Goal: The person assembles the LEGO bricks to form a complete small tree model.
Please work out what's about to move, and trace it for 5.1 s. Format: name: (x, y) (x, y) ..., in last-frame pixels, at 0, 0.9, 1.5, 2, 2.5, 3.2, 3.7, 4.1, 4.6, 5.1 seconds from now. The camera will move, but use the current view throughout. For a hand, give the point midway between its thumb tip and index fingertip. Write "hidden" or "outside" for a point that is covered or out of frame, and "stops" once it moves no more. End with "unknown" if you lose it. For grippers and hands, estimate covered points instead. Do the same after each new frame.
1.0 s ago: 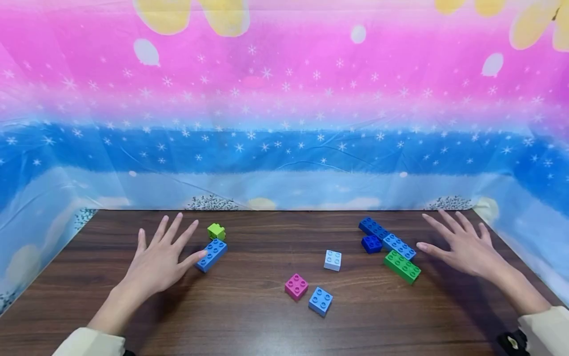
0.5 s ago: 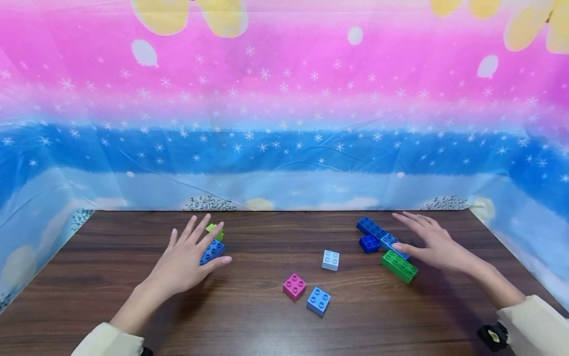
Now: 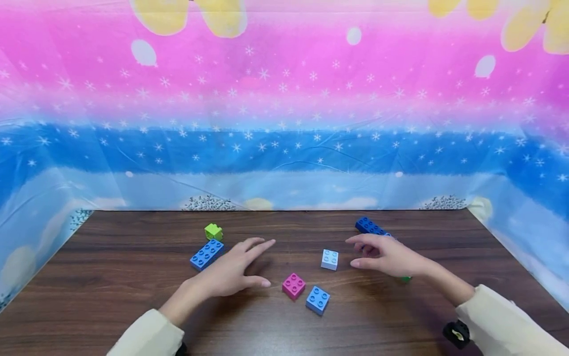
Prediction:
pale blue square brick: (330, 259) (318, 260) (312, 258) (311, 257) (311, 260) stops
pink square brick: (293, 286) (294, 285) (293, 284) (292, 279) (302, 250) (311, 251) stops
left hand: (268, 256) (289, 279) (286, 276) (285, 271) (294, 247) (302, 246) stops
right hand: (341, 249) (315, 255) (309, 252) (309, 253) (308, 254) (309, 254) (307, 248) stops

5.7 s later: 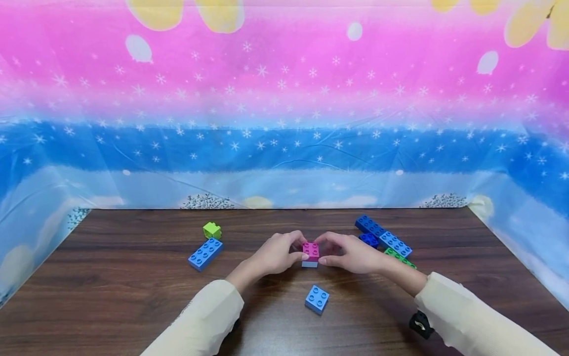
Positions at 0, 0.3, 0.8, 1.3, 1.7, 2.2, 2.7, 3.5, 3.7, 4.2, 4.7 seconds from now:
medium blue square brick: (317, 299) (317, 299) (317, 299) (316, 298) (324, 288) (327, 273) (328, 252) (313, 244) stops
right hand: (309, 248) (314, 263) (314, 295) (314, 296) (320, 284) (323, 266) (322, 245) (310, 238) stops

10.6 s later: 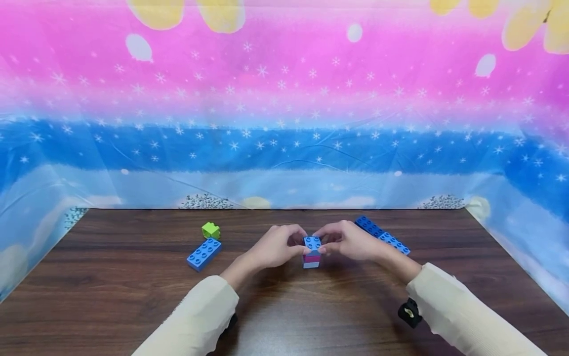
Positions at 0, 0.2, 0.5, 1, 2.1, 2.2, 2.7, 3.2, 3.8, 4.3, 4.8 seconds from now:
long green brick: hidden hidden hidden hidden (396, 266) (396, 266) (396, 266) (394, 266) (394, 266) (381, 250) (353, 244)
right hand: (309, 241) (309, 240) (309, 241) (308, 242) (365, 238) (372, 239) (381, 253) (381, 258) (381, 259) (370, 246) (342, 241)

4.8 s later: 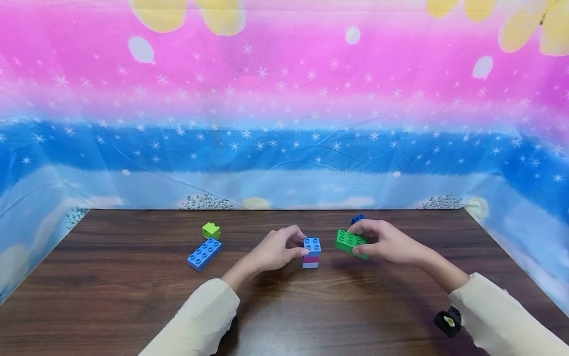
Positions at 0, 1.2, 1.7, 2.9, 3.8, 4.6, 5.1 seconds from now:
long green brick: (352, 243) (327, 239) stops
left hand: (300, 242) (300, 243) (301, 243) (301, 242) (285, 236) (224, 238) (208, 245)
right hand: (341, 241) (316, 235) stops

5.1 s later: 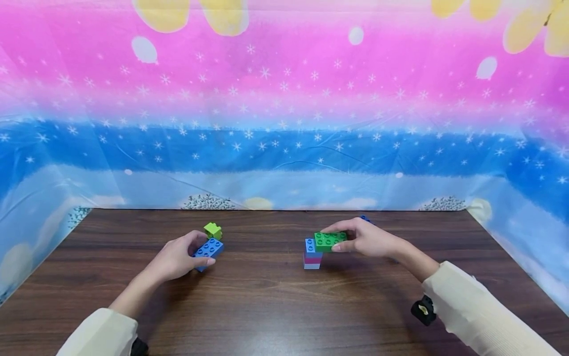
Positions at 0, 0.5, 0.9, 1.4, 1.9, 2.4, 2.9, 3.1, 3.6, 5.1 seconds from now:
long medium blue brick: (208, 252) (208, 253) (208, 252) (213, 251) (242, 249) (276, 244) (297, 238) stops
left hand: (210, 245) (210, 247) (210, 247) (212, 247) (241, 245) (273, 240) (291, 234) (294, 234) (295, 234) (299, 235)

